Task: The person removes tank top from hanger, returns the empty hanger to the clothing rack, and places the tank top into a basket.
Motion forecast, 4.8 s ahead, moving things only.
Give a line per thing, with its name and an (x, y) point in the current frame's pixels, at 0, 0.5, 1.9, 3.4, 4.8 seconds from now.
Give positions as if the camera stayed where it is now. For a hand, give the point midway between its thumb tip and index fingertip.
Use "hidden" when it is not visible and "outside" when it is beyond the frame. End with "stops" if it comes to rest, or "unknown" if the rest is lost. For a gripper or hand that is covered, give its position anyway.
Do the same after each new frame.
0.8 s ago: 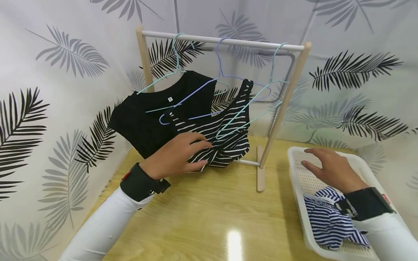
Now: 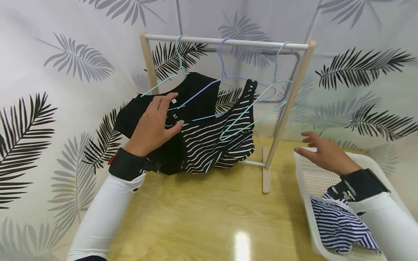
black tank top with white stripes: (216, 142) (216, 142) (225, 142) (228, 139) (208, 156)
blue wire hanger: (222, 91) (222, 91) (227, 94) (225, 81) (194, 104)
left hand: (184, 111) (188, 109) (202, 107) (198, 95) (156, 123)
right hand: (293, 141) (289, 128) (281, 114) stops

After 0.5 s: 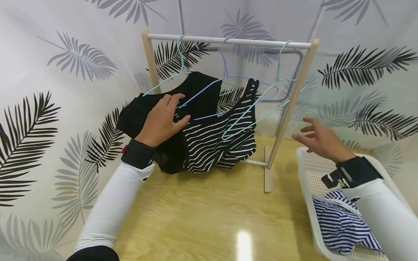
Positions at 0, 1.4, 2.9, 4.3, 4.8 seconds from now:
black tank top with white stripes: (217, 141) (227, 141) (230, 139) (209, 156) (200, 171)
blue wire hanger: (224, 91) (229, 93) (227, 80) (196, 103) (188, 119)
left hand: (189, 108) (204, 106) (199, 95) (158, 122) (134, 130)
right hand: (292, 128) (283, 114) stops

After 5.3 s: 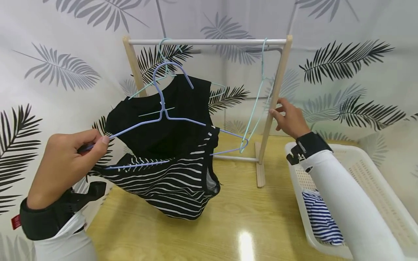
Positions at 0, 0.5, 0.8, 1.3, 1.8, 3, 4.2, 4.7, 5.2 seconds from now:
black tank top with white stripes: (174, 183) (172, 190) (180, 193) (199, 194) (213, 198) (210, 199) (209, 201) (208, 201) (206, 202)
blue wire hanger: (166, 133) (179, 142) (195, 153) (221, 158) (247, 167) (233, 160) (229, 157) (227, 157) (225, 161)
left hand: (110, 146) (129, 151) (145, 155) (170, 155) (188, 158) (183, 159) (181, 161) stops
right hand: (267, 110) (267, 111) (267, 111) (268, 111) (269, 111) (268, 111) (268, 111) (272, 114) (265, 148)

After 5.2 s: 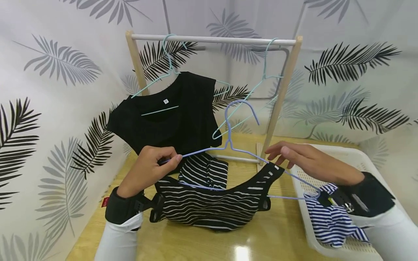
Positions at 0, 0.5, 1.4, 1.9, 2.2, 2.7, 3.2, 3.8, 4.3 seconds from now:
black tank top with white stripes: (210, 204) (213, 201) (217, 198) (220, 194) (220, 191) (218, 189) (219, 195) (215, 194) (214, 194)
blue wire hanger: (230, 162) (230, 159) (223, 155) (216, 153) (211, 150) (209, 142) (220, 138) (228, 141) (231, 143)
left hand: (182, 161) (183, 160) (178, 158) (169, 157) (166, 156) (165, 154) (178, 152) (184, 153) (186, 152)
right hand: (270, 149) (264, 159) (282, 161) (291, 161) (295, 160) (296, 162) (281, 167) (261, 177) (256, 187)

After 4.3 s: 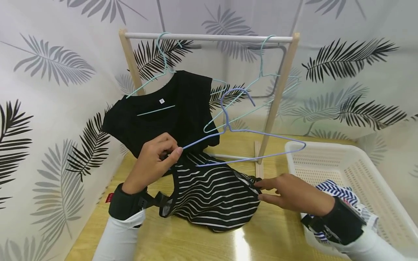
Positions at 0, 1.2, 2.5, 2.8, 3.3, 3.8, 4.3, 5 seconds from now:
blue wire hanger: (229, 142) (237, 148) (254, 161) (256, 158) (258, 157) stops
left hand: (183, 153) (191, 155) (200, 160) (197, 156) stops
right hand: (254, 186) (274, 156) (285, 162) (287, 160) (288, 160) stops

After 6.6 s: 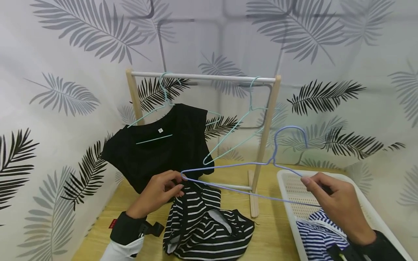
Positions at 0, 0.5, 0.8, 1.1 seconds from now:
black tank top with white stripes: (205, 226) (209, 228) (212, 229) (214, 231)
left hand: (188, 182) (202, 199) (206, 215) (209, 219)

